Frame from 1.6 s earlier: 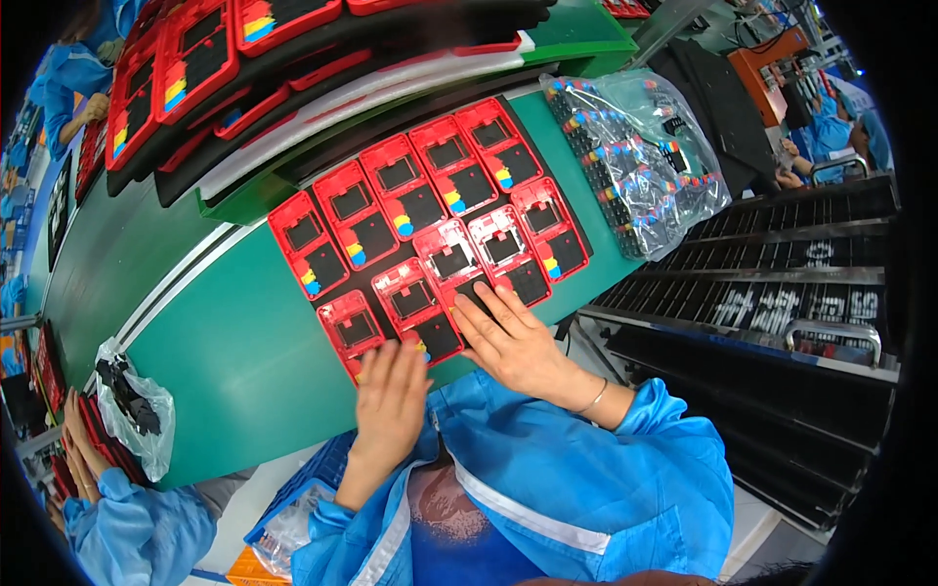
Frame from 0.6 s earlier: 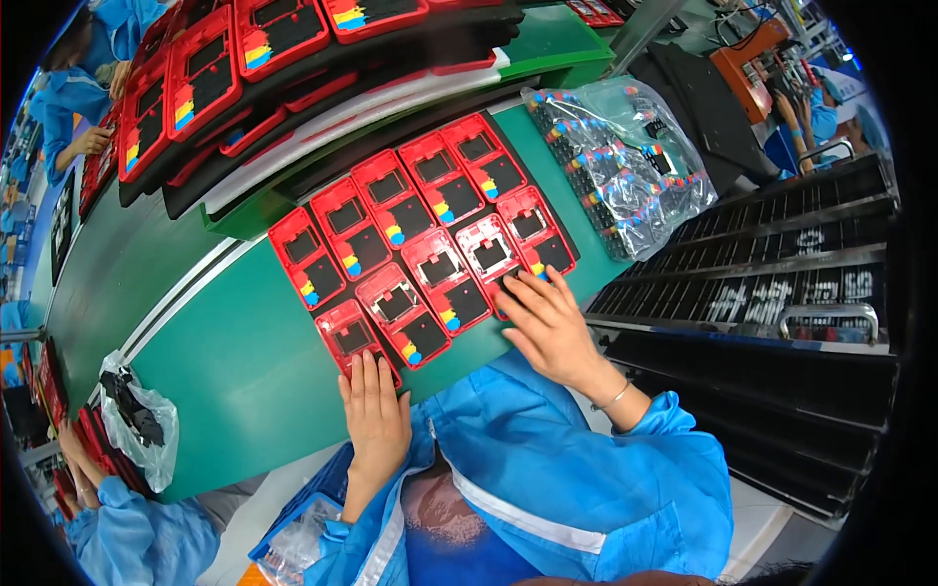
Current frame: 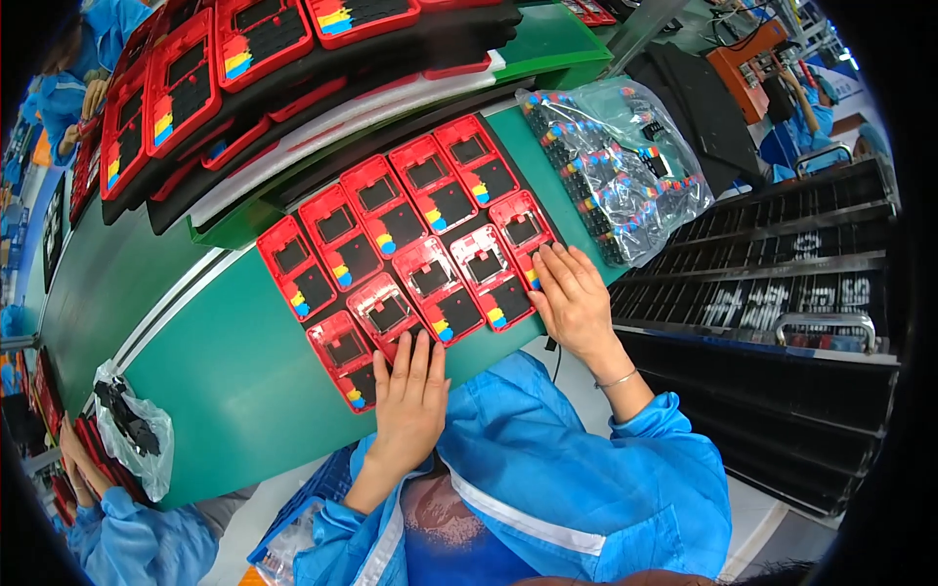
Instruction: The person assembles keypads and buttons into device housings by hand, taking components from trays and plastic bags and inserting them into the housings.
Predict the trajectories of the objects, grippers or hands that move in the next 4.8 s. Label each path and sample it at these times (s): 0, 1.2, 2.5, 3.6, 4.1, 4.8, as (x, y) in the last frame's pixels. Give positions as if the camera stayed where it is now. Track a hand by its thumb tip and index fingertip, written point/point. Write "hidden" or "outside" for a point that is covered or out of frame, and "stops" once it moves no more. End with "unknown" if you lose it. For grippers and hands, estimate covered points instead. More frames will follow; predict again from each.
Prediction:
left hand: (441, 384)/(436, 345) (477, 341)/(466, 302) (477, 346)/(468, 305) (477, 343)/(470, 304) (472, 367)/(475, 328) (396, 406)/(382, 378)
right hand: (533, 293)/(539, 257) (501, 209)/(500, 188) (490, 201)/(479, 176) (408, 264)/(394, 230) (375, 293)/(361, 266) (318, 338)/(298, 312)

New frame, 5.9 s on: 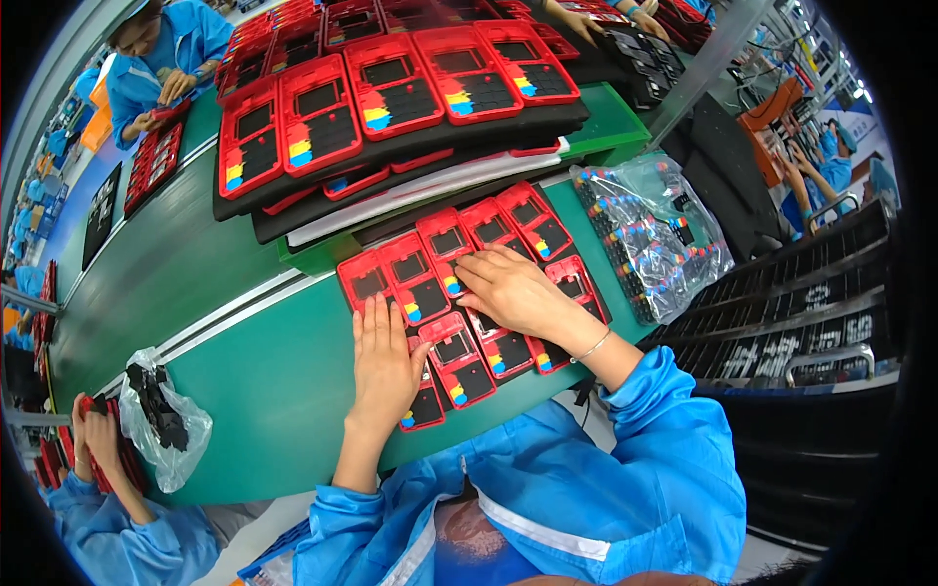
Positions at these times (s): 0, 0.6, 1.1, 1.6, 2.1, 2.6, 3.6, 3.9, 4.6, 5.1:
black foam tray of ten red phone housings: (469, 300) (469, 300) (469, 300) (469, 300) (469, 300) (479, 311) (646, 146) (420, 39) (388, 63) (377, 63)
stack of black foam trays with red housings: (388, 95) (388, 95) (388, 95) (388, 95) (388, 95) (388, 95) (388, 95) (388, 95) (394, 116) (385, 111)
left hand: (426, 345)/(393, 305) (474, 323)/(456, 275) (491, 306)/(475, 258) (484, 315)/(470, 263) (399, 382)/(351, 352) (413, 395)/(365, 350) (469, 194)/(451, 81) (197, 86)/(211, 66) (248, 154)/(268, 143) (250, 138)/(269, 131)
right hand: (463, 305)/(459, 271) (537, 258)/(540, 244) (572, 294)/(574, 269) (566, 341)/(570, 313) (564, 303)/(583, 263) (570, 324)/(576, 280) (784, 215)/(760, 171) (607, 30)/(578, 20) (564, 75)/(541, 86) (536, 61)/(498, 75)

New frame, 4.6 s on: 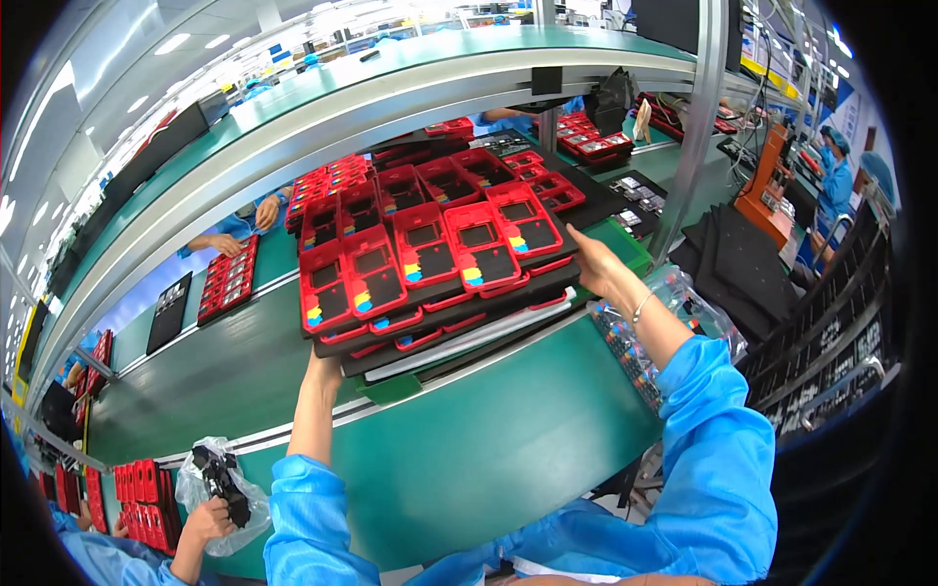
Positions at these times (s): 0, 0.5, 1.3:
black foam tray of ten red phone housings: (428, 234) (420, 238) (412, 264)
stack of black foam trays with red housings: (437, 281) (428, 281) (428, 305)
left hand: (323, 307)/(337, 298) (325, 295)/(338, 289) (316, 362)/(332, 354)
right hand: (567, 223)/(552, 235) (539, 222)/(513, 237) (536, 220)/(501, 238)

